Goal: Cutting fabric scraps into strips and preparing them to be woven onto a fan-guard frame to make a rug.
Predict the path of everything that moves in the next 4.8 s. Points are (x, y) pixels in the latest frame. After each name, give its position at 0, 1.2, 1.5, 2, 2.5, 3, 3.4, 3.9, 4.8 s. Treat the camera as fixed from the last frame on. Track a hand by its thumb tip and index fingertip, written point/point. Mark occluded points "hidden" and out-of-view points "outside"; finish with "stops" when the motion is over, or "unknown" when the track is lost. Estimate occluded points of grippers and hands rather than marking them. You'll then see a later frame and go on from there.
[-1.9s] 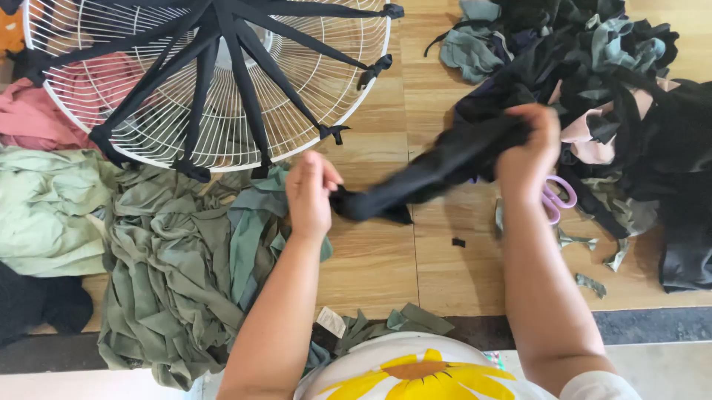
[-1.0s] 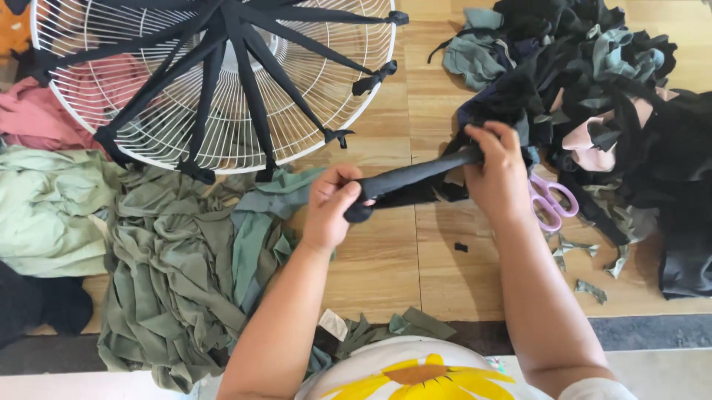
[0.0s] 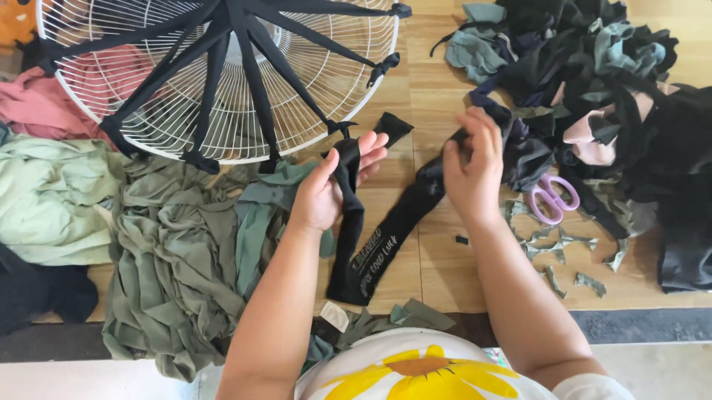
long black fabric strip: (384, 239) (416, 175) (432, 181) (386, 172) (408, 166) (407, 165) (406, 163) (404, 159) (418, 161)
navy blue fabric strip: (485, 94) (480, 110) (480, 110) (480, 110) (480, 110) (480, 110) (480, 110) (487, 110) (407, 91)
left hand: (332, 151)/(371, 137) (352, 162)/(395, 148) (404, 239)/(422, 233) (350, 151)/(373, 125) (384, 164)/(369, 163) (402, 181)/(393, 153) (407, 186)/(403, 168) (376, 167)/(369, 161) (419, 206)/(416, 187)
right hand: (453, 141)/(461, 117) (425, 215)/(406, 178) (471, 152)/(463, 107) (414, 171)/(401, 175) (431, 165)/(433, 156) (427, 165)/(425, 166) (423, 167)/(421, 147) (471, 138)/(485, 112) (438, 190)/(435, 182)

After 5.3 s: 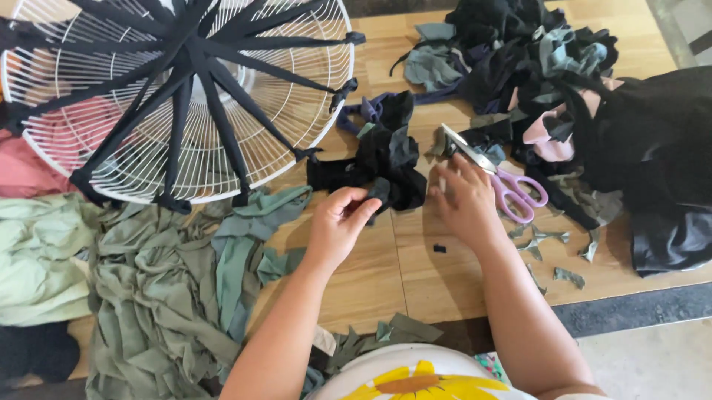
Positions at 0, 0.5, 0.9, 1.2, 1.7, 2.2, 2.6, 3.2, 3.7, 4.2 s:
purple-handled scissors: (496, 174) (490, 179) (437, 187) (401, 165) (404, 167) (338, 226) stops
long black fabric strip: (380, 172) (384, 174) (376, 179) (370, 174) stops
left hand: (379, 203)/(372, 204) (359, 189)/(359, 186) (348, 187)/(348, 173) (384, 216)/(377, 188) (370, 210)/(361, 201) (293, 176)/(284, 156) (313, 178)/(294, 152) (308, 176)/(290, 149) (316, 178)/(296, 150) (313, 174)/(297, 151)
right hand: (439, 185)/(445, 162) (500, 204)/(514, 194) (440, 223)/(423, 214) (394, 208)/(392, 190) (396, 212)/(399, 194) (370, 268)/(358, 250) (366, 260)/(361, 252) (367, 262)/(372, 251) stops

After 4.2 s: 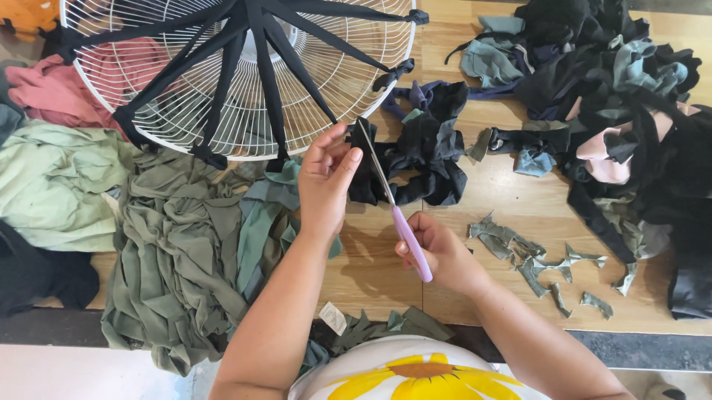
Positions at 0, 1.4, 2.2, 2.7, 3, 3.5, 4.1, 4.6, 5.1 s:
purple-handled scissors: (396, 209) (406, 210) (409, 203) (502, 145) (469, 152) (474, 147) (484, 140) stops
long black fabric strip: (414, 164) (414, 165) (414, 161) (416, 168) (408, 179) (402, 225) (397, 212) (377, 186) (420, 125)
navy blue fabric strip: (409, 98) (409, 98) (409, 98) (409, 98) (409, 98) (419, 148) (421, 138) stops
left hand: (359, 154)/(346, 129) (355, 153)/(338, 130) (368, 162)/(351, 135) (387, 176)/(376, 160) (389, 214)/(382, 201) (352, 160)/(360, 145) (393, 187)/(364, 128) (293, 150)/(309, 131) (263, 142)/(283, 140)
right hand: (398, 247)/(403, 239) (415, 244)/(422, 238) (418, 240)/(428, 233) (468, 182)/(490, 170) (447, 191)/(468, 180) (479, 173)/(507, 160) (416, 182)/(405, 182) (429, 195)/(440, 166) (552, 130)/(563, 118)

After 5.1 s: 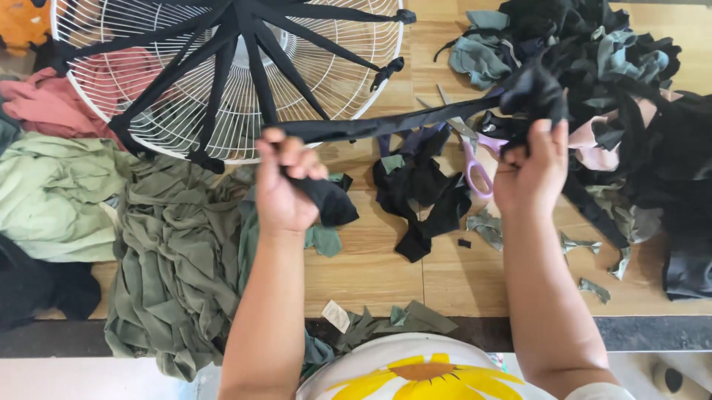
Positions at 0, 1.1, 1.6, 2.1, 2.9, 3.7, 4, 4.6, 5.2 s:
long black fabric strip: (412, 122) (411, 172) (411, 180) (414, 190) (410, 193) (418, 192) (416, 192) (417, 203) (409, 210)
navy blue fabric strip: (412, 142) (412, 142) (412, 142) (412, 142) (412, 142) (412, 142) (412, 142) (412, 142) (447, 141)
left hand: (256, 145)/(275, 142) (379, 178)/(369, 139) (388, 187)/(396, 159) (396, 180)/(397, 168) (395, 185)/(386, 170) (398, 184)/(403, 167) (399, 178)/(398, 151) (380, 181)/(379, 179) (430, 214)/(420, 210)
right hand: (544, 122)/(554, 109) (425, 171)/(436, 135) (415, 190)/(420, 179) (426, 173)/(430, 169) (413, 179)/(422, 178) (410, 181)/(412, 171) (421, 174)/(411, 171) (415, 222)/(401, 193) (452, 194)/(448, 172)

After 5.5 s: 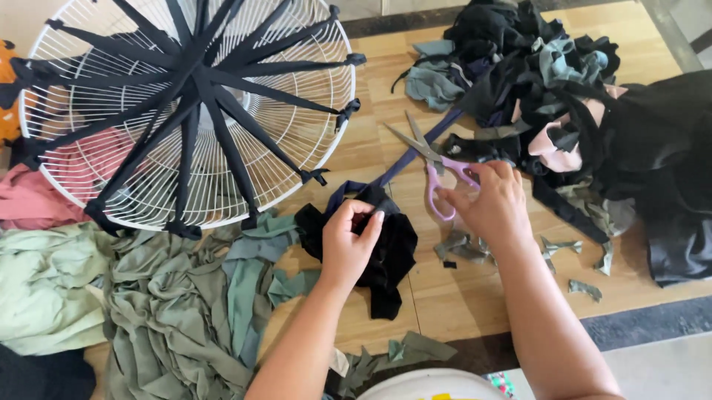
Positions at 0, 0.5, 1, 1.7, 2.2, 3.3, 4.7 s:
purple-handled scissors: (441, 162) (425, 178) (374, 243) (370, 247) (373, 241) (374, 244) (375, 237)
long black fabric strip: (378, 244) (374, 248) (357, 249) stops
left hand: (381, 217)/(372, 217) (345, 199)/(345, 199) (308, 198)/(296, 198) (322, 199)/(301, 171) (329, 201)/(311, 170) (333, 200)/(307, 165) (340, 202)/(342, 202)
right hand: (447, 190)/(469, 167) (443, 218)/(432, 211) (390, 294)/(394, 266) (388, 283)/(387, 272) (386, 278)/(389, 270) (385, 278)/(389, 270) (389, 271)/(391, 265)

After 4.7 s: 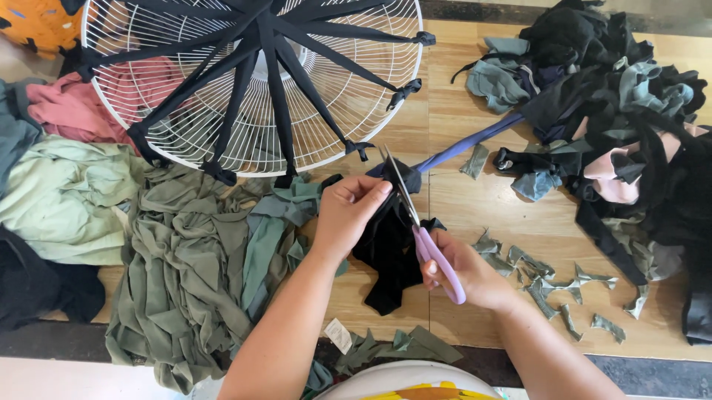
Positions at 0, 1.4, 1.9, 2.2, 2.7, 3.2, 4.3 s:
purple-handled scissors: (418, 230) (439, 212) (472, 180) (462, 177) stops
long black fabric strip: (389, 239) (392, 239) (394, 241) (391, 241) (401, 215) (455, 141) (377, 252)
navy blue fabric strip: (432, 162) (432, 162) (432, 162) (432, 162) (432, 162) (445, 177) (421, 167)
left hand: (383, 186)/(384, 186) (379, 186)/(383, 185) (389, 200)/(385, 164) (367, 175)/(372, 164) (305, 167)/(314, 166) (382, 205)/(382, 203) (332, 188)/(343, 187)
right hand: (421, 266)/(421, 260) (435, 255)/(443, 247) (478, 214)/(500, 182) (435, 230)/(445, 200) (459, 207)/(479, 173) (497, 95)/(494, 74) (415, 208)/(413, 185)

